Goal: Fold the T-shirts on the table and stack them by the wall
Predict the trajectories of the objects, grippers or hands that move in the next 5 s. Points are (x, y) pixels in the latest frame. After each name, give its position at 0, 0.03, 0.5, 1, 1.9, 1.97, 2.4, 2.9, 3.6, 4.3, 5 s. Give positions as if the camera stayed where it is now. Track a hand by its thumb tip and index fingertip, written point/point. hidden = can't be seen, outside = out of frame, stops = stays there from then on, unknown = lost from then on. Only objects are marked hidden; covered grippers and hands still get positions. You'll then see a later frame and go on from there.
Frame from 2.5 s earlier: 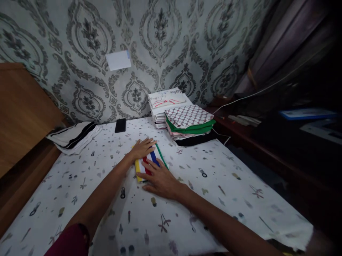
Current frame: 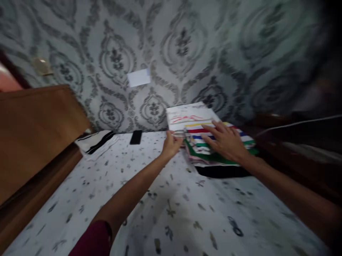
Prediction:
folded T-shirt with multicolored stripes: (215, 135) (217, 137) (208, 138) stops
white sleeveless top with black stripes: (95, 141) (95, 141) (95, 141) (92, 142) (126, 154) (133, 151) (131, 146) (126, 165) (130, 177) (129, 180) (129, 188)
left hand: (181, 140)/(175, 134) (175, 143)/(170, 137) (91, 151)/(92, 148) (85, 138)/(84, 140) (40, 109)/(33, 109) unknown

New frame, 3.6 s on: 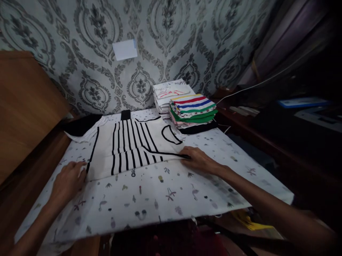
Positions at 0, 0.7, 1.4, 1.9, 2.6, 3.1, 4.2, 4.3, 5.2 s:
white sleeveless top with black stripes: (132, 146) (132, 147) (132, 154) (132, 154) (132, 154) (132, 154) (133, 158) (131, 162) (129, 163)
left hand: (88, 169)/(89, 167) (102, 182)/(108, 180) (151, 194)/(156, 178) (140, 150)/(140, 142) (106, 126)/(107, 123) (111, 128)/(111, 123) (99, 135)/(102, 135) (100, 138)/(102, 140) (100, 144)/(102, 146)
right hand: (183, 159)/(177, 157) (190, 162)/(183, 164) (171, 158)/(166, 150) (146, 143)/(142, 139) (142, 122)/(141, 120) (131, 126)/(128, 124) (139, 125)/(136, 125) (141, 130)/(137, 131) (163, 121)/(160, 122)

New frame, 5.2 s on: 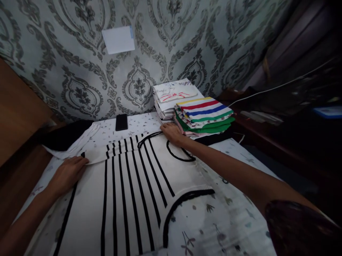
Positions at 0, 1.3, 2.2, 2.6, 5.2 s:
white sleeveless top with black stripes: (126, 188) (129, 189) (130, 188) (130, 188) (126, 168)
left hand: (86, 165)/(89, 165) (92, 157)/(93, 157) (80, 152)/(80, 149) (82, 151)/(82, 152) unknown
right hand: (166, 130)/(162, 131) (150, 134)/(148, 128) (152, 139)/(151, 133) (152, 142)/(151, 141) (198, 168)/(192, 159)

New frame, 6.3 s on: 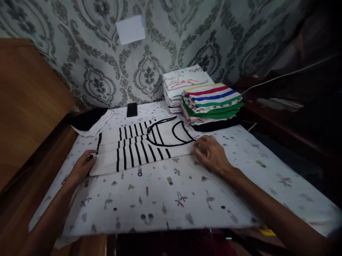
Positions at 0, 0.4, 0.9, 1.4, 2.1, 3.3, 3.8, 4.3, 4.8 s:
left hand: (99, 156)/(98, 152) (97, 155)/(98, 151) (101, 148)/(101, 146) (98, 141)/(104, 140) (118, 137)/(117, 130) (129, 140)/(132, 139) (137, 137)/(139, 139) (116, 142)/(119, 141) (98, 146)/(100, 148)
right hand: (193, 147)/(192, 148) (146, 141)/(148, 142) (150, 136)/(149, 136) (148, 133)/(145, 134) (164, 122)/(167, 116) (175, 127)/(172, 126) (172, 128)/(172, 125) (144, 143)/(140, 142) (143, 141)/(140, 141)

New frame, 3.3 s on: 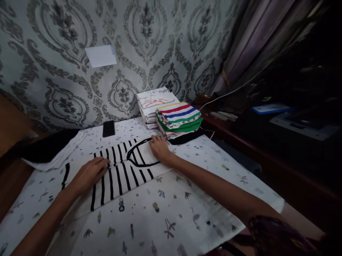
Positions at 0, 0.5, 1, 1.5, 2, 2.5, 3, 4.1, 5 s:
left hand: (106, 167)/(110, 164) (115, 161)/(118, 162) (88, 172)/(93, 170) (63, 182)/(67, 183) (60, 188)/(61, 192) (60, 187)/(60, 189) (84, 184)/(83, 170) (98, 179)/(99, 167) unknown
right hand: (153, 144)/(151, 143) (151, 146)/(150, 142) (123, 167)/(119, 166) (123, 165)/(119, 164) (124, 164)/(119, 164) (124, 164)/(120, 164) (124, 162)/(121, 164) (123, 174)/(119, 163) (134, 175)/(128, 163)

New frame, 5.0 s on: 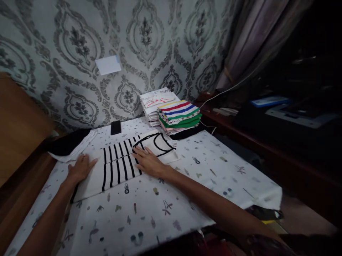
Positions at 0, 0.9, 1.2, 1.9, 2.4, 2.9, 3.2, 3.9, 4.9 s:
white sleeveless top with black stripes: (123, 160) (127, 159) (129, 161) (117, 160) (114, 162) (111, 164) (112, 164) (108, 163) (116, 165)
right hand: (137, 164)/(133, 155) (179, 153)/(180, 155) (179, 155)/(181, 157) (136, 153)/(133, 146) (121, 173)/(114, 173) (115, 176)/(108, 176) (113, 174)/(108, 174) (134, 168)/(133, 166) (127, 143)/(124, 140)

